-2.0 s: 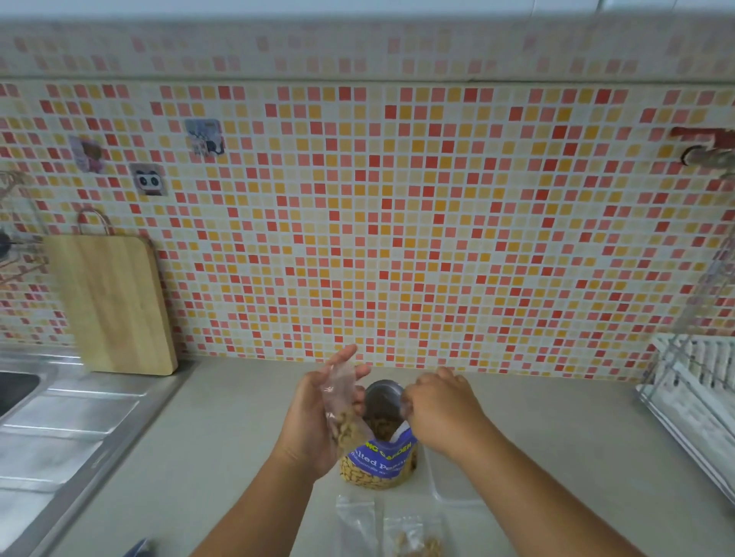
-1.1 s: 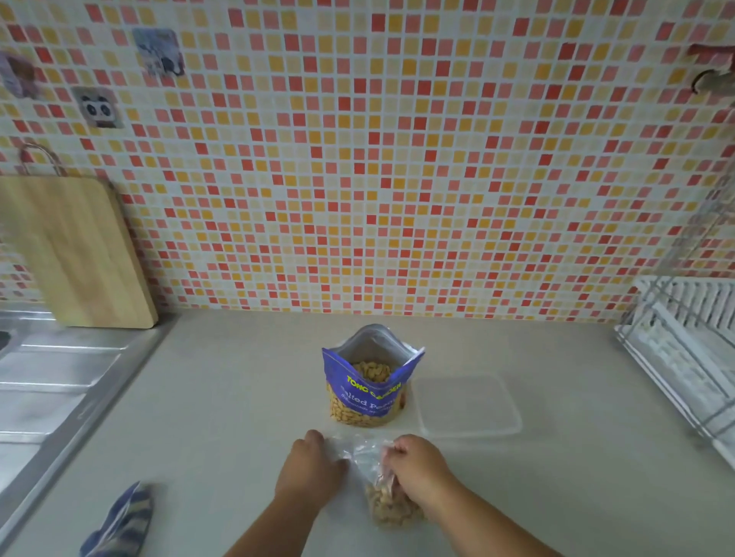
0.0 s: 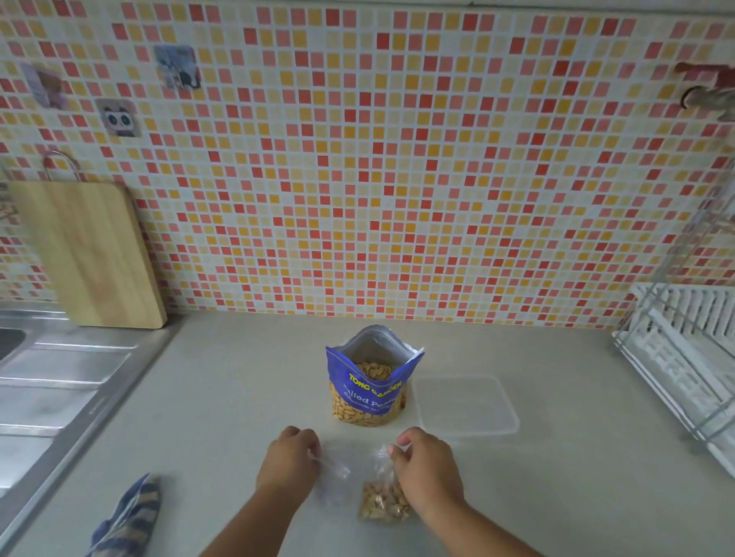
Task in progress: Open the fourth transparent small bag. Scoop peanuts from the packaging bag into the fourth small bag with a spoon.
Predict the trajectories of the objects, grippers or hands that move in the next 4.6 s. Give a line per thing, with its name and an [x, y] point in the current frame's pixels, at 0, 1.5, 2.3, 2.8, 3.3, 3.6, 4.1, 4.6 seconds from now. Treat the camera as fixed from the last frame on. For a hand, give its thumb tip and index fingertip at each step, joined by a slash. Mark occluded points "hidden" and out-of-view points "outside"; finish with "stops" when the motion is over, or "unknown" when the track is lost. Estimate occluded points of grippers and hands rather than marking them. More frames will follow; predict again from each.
white plastic spoon: [415, 356] hidden [386, 372] [376, 363] [377, 372] [378, 377] [396, 358] [398, 334]
small clear zip bag: [384, 488] [383, 464] stops
small clear zip bag: [333, 477] [362, 387] [349, 367] [341, 361] [341, 358] [342, 359] [329, 343] [364, 342]
left hand: [310, 460]/[320, 455] [378, 397]/[382, 365] [364, 372]/[365, 354] [358, 363]/[358, 349] [358, 364]/[360, 349] [359, 363]/[358, 348] [348, 342]/[342, 326] [376, 347]/[365, 321]
right hand: [388, 439]/[396, 437] [374, 369]/[349, 369] [400, 354]/[404, 339] [396, 354]/[395, 347] [382, 365]/[383, 344] [379, 364]/[397, 348] [440, 358]/[435, 359] [439, 319]/[432, 317]

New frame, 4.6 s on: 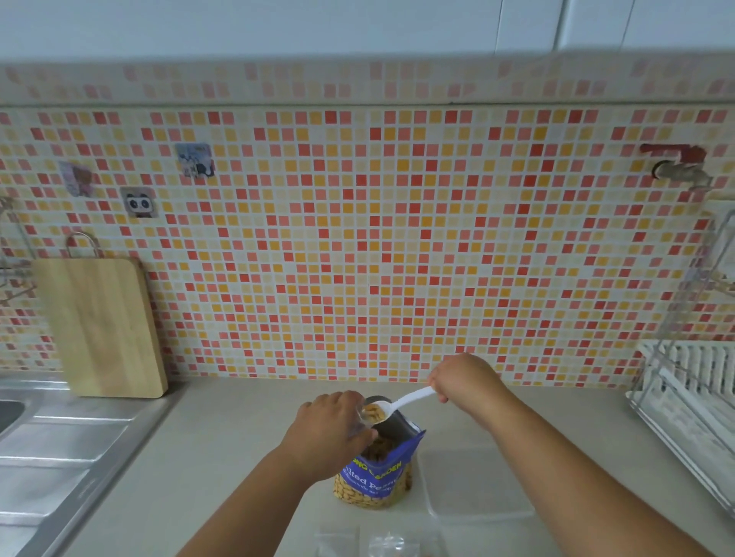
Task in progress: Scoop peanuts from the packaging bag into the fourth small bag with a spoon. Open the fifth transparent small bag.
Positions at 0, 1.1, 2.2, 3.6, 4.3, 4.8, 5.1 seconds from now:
white plastic spoon: [400, 403] hidden [414, 401] hidden [416, 429] stops
small clear zip bag: [363, 419] [343, 416] [357, 421] [348, 477] outside outside outside
small clear zip bag: [338, 543] [338, 543] [338, 543] [338, 543] outside [322, 537] [342, 508]
left hand: [376, 421]/[365, 392] [362, 415]/[356, 411] [373, 424]/[362, 393] [334, 422]/[374, 392] [327, 544]/[328, 537] [309, 518]/[313, 487] [340, 507]/[343, 463]
right hand: [440, 389]/[433, 385] [387, 432]/[389, 421] [461, 402]/[456, 391] [360, 424]/[360, 439] [373, 540]/[373, 549] [350, 520]/[360, 510] [356, 477]/[354, 484]

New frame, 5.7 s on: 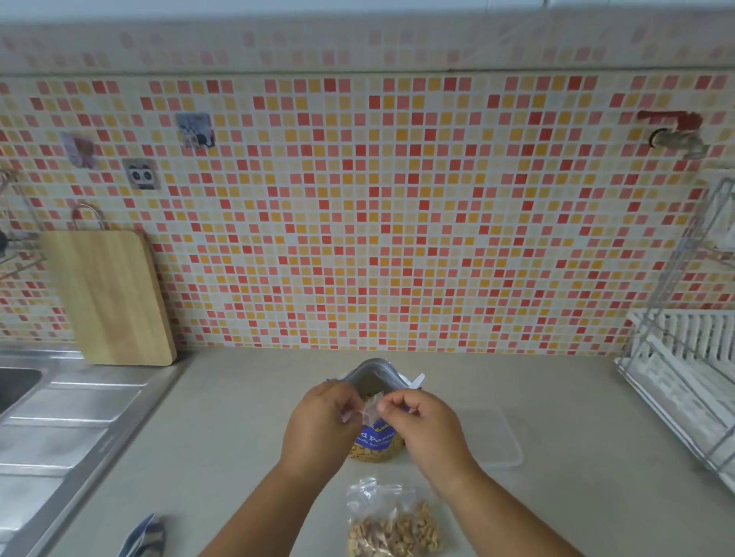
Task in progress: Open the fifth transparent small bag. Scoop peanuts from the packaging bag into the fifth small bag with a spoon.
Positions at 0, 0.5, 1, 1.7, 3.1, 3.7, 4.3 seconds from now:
white plastic spoon: [416, 382] [416, 382] hidden hidden [408, 365] [385, 305] hidden
small clear zip bag: [371, 413] [381, 413] [362, 399] [351, 392] [364, 374] [344, 351] [348, 370]
left hand: [353, 415]/[357, 418] [407, 434]/[399, 370] [386, 403]/[381, 379] [369, 394]/[362, 382] [374, 380]/[359, 358] [363, 346]/[352, 343] [366, 368]/[356, 369]
right hand: [378, 401]/[373, 410] [400, 404]/[374, 392] [402, 389]/[397, 380] [387, 404]/[391, 377] [448, 357]/[438, 354] [406, 292]/[391, 288] [379, 402]/[386, 380]

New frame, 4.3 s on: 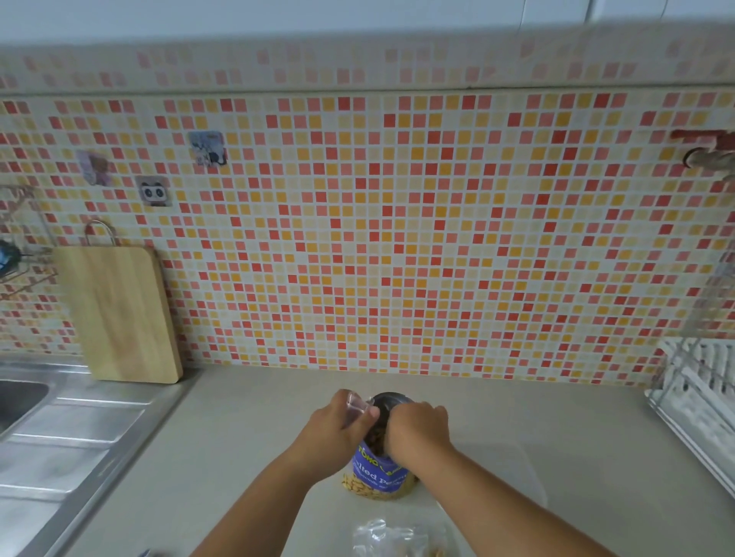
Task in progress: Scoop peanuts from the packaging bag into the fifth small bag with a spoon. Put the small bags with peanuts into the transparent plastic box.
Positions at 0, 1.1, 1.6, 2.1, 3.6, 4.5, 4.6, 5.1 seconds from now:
white plastic spoon: hidden [421, 398] [405, 398] [376, 373] hidden hidden hidden hidden
small clear zip bag: [357, 407] [371, 411] [383, 409] [370, 394] [399, 445] [421, 464] [431, 469] [471, 494]
left hand: [376, 402]/[366, 401] [383, 414]/[370, 386] [397, 418]/[374, 393] [393, 385]/[377, 373] [388, 399]/[399, 417] [406, 422]/[420, 433] [413, 427]/[423, 437] [450, 446]/[459, 449]
right hand: [390, 437]/[397, 412] [462, 394]/[453, 387] [434, 385]/[422, 381] [386, 344]/[375, 337] [414, 407]/[410, 413] [428, 423]/[422, 430] [438, 429]/[437, 437] [458, 444]/[458, 453]

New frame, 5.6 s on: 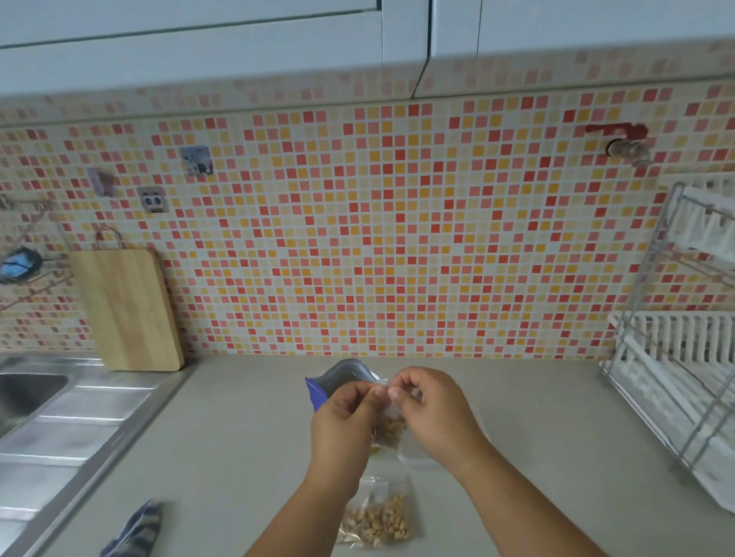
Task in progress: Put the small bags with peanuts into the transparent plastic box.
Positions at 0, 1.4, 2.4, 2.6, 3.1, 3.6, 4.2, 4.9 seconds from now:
small clear zip bag: hidden hidden hidden [327, 509] [327, 509] [327, 509] [353, 510] [340, 461]
small clear zip bag: [365, 515] [362, 520] [366, 487] [358, 471] [344, 439] [341, 429] [327, 507] [311, 515]
small clear zip bag: [388, 420] [316, 455] [288, 506] [288, 506] [288, 506] [288, 506] hidden hidden
left hand: [381, 387]/[391, 394] [307, 429]/[312, 436] [305, 461]/[297, 446] [327, 431]/[330, 442] [330, 409]/[336, 415] [317, 400]/[322, 407] [310, 467]/[313, 474] [334, 430]/[338, 440]
right hand: [391, 381]/[389, 390] [364, 448]/[363, 472] [352, 469]/[352, 480] [347, 457]/[345, 466] [337, 406]/[334, 418] [353, 403]/[354, 414] [365, 477]/[382, 484] [356, 456]/[349, 461]

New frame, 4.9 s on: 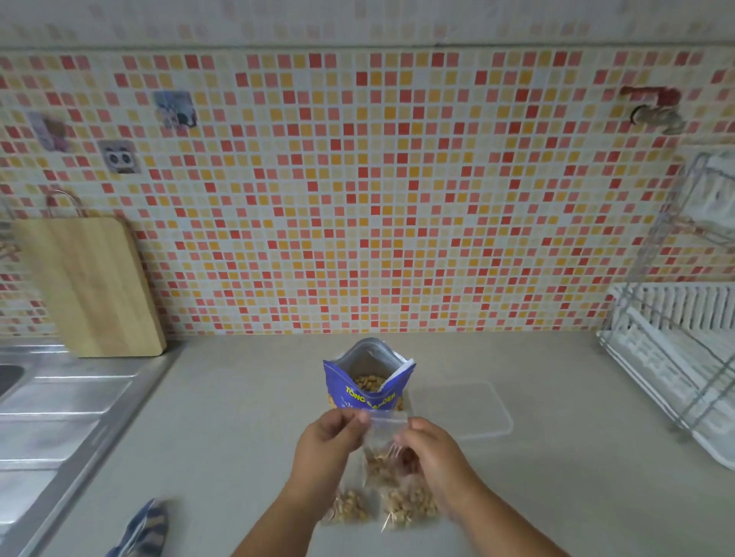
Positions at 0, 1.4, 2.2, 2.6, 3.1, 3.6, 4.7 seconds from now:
small clear zip bag: [385, 450] [359, 490] [373, 504] stops
small clear bag of peanuts: [400, 504] [399, 493] [403, 458] [402, 439] [395, 443] [385, 443] [404, 501]
small clear bag of peanuts: [424, 500] [424, 500] [424, 500] [424, 500] [424, 500] [424, 500] [411, 446]
left hand: [368, 416]/[373, 426] [336, 458]/[344, 462] [366, 443]/[364, 430] [391, 418]/[389, 418] [386, 417]/[395, 419] [370, 413]/[377, 417] [391, 425]/[392, 427]
right hand: [393, 442]/[389, 448] [413, 460]/[418, 464] [413, 446]/[416, 453] [414, 423]/[413, 433] [399, 413]/[398, 416] [412, 409]/[409, 420] [420, 448]/[428, 460]

